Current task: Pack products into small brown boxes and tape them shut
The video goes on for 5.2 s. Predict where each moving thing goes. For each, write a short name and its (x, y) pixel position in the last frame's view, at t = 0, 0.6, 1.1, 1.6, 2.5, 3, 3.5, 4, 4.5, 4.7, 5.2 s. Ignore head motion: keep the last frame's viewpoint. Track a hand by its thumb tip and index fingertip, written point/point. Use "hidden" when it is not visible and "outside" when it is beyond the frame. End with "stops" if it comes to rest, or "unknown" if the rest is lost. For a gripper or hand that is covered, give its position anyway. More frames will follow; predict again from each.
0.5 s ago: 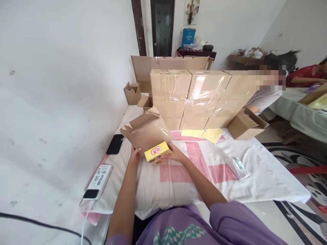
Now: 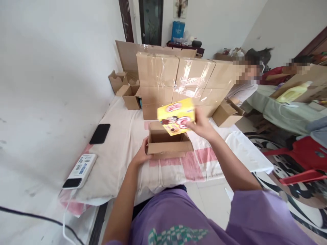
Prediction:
small brown cardboard box with torn, taped flaps: (169, 144) (160, 143) (164, 144) (164, 144) (168, 146) stops
yellow snack carton: (176, 116) (156, 139) (162, 140) (162, 139) (168, 142) (168, 142) (168, 142) (168, 142) hidden hidden hidden
left hand: (156, 157)/(151, 136) (154, 157)/(147, 136) (156, 159)/(148, 138) (158, 160)/(150, 139) (158, 162)/(152, 141) (160, 163)/(150, 139) (157, 150)/(158, 137) (156, 142)/(152, 126) (155, 141)/(161, 139) (155, 142)/(161, 137) (156, 142)/(160, 143)
right hand: (184, 123)/(186, 111) (166, 141)/(162, 138) (175, 137)/(171, 133) (176, 143)/(176, 139) (191, 142)/(189, 131) (192, 143)/(189, 133) unknown

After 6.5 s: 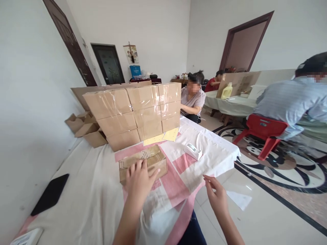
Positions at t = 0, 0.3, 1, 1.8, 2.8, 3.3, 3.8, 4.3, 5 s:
strip of clear tape: hidden hidden hidden hidden hidden hidden (198, 161) (187, 160) (156, 143)
left hand: (155, 168)/(147, 160) (154, 165)/(146, 158) (188, 152)/(184, 143) (195, 162)/(190, 144) (194, 162)/(193, 146) (196, 164)/(193, 146) (197, 165)/(192, 145) (194, 166)/(192, 162) (138, 138)/(136, 141)
right hand: (206, 178)/(202, 177) (207, 166)/(204, 165) (196, 154)/(196, 152) (192, 148)/(192, 152) (197, 155)/(198, 163) (196, 157)/(202, 166) (197, 158)/(203, 168) (186, 167)/(184, 163) (178, 152)/(177, 152)

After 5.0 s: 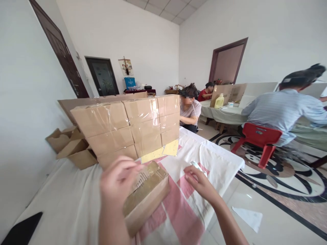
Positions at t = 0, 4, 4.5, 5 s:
small brown cardboard box with torn, taped flaps: (145, 194) (134, 190) (129, 190) (135, 192)
strip of clear tape: (161, 168) (136, 184) (130, 185) (137, 188)
left hand: (141, 166)/(139, 172) (117, 199)/(111, 198) (109, 195)/(102, 197) (112, 204)/(108, 197)
right hand: (186, 175)/(184, 175) (148, 180)/(148, 180) unknown

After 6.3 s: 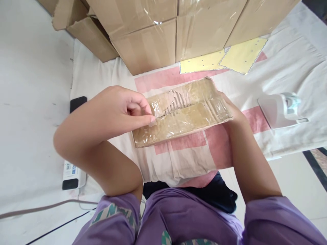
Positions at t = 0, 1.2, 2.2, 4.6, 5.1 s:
small brown cardboard box with torn, taped flaps: (181, 113) (180, 111) (169, 147) hidden hidden
strip of clear tape: (183, 108) (181, 106) (171, 140) hidden hidden
left hand: (154, 120)/(144, 124) (153, 116)/(148, 90) (170, 115)/(171, 105) unknown
right hand: (208, 96)/(203, 97) (207, 96)/(202, 101) (183, 181)/(228, 147) unknown

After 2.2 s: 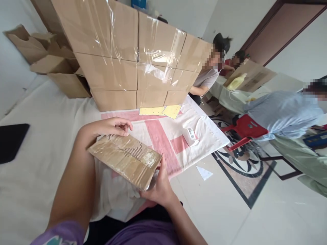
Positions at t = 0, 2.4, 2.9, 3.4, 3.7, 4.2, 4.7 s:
small brown cardboard box with notched flaps: (65, 76) (65, 76) (65, 76) (65, 76) (52, 77) stops
colorful snack bag: hidden (64, 85) (64, 85) (64, 85) (61, 83) (53, 76) (64, 82)

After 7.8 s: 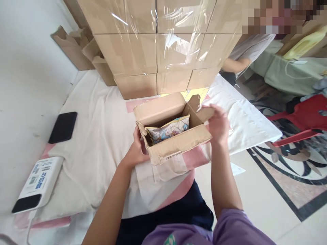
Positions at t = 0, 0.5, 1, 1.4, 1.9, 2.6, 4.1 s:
small brown cardboard box with notched flaps: (171, 130) (171, 129) (171, 127) (168, 124) (170, 126) (170, 128) (170, 139)
right hand: (230, 114)/(212, 106) (217, 117)/(191, 119) (215, 125)/(194, 117) (193, 127)/(193, 114) (196, 125)/(192, 115) (196, 126)/(197, 113) (196, 132)/(191, 126)

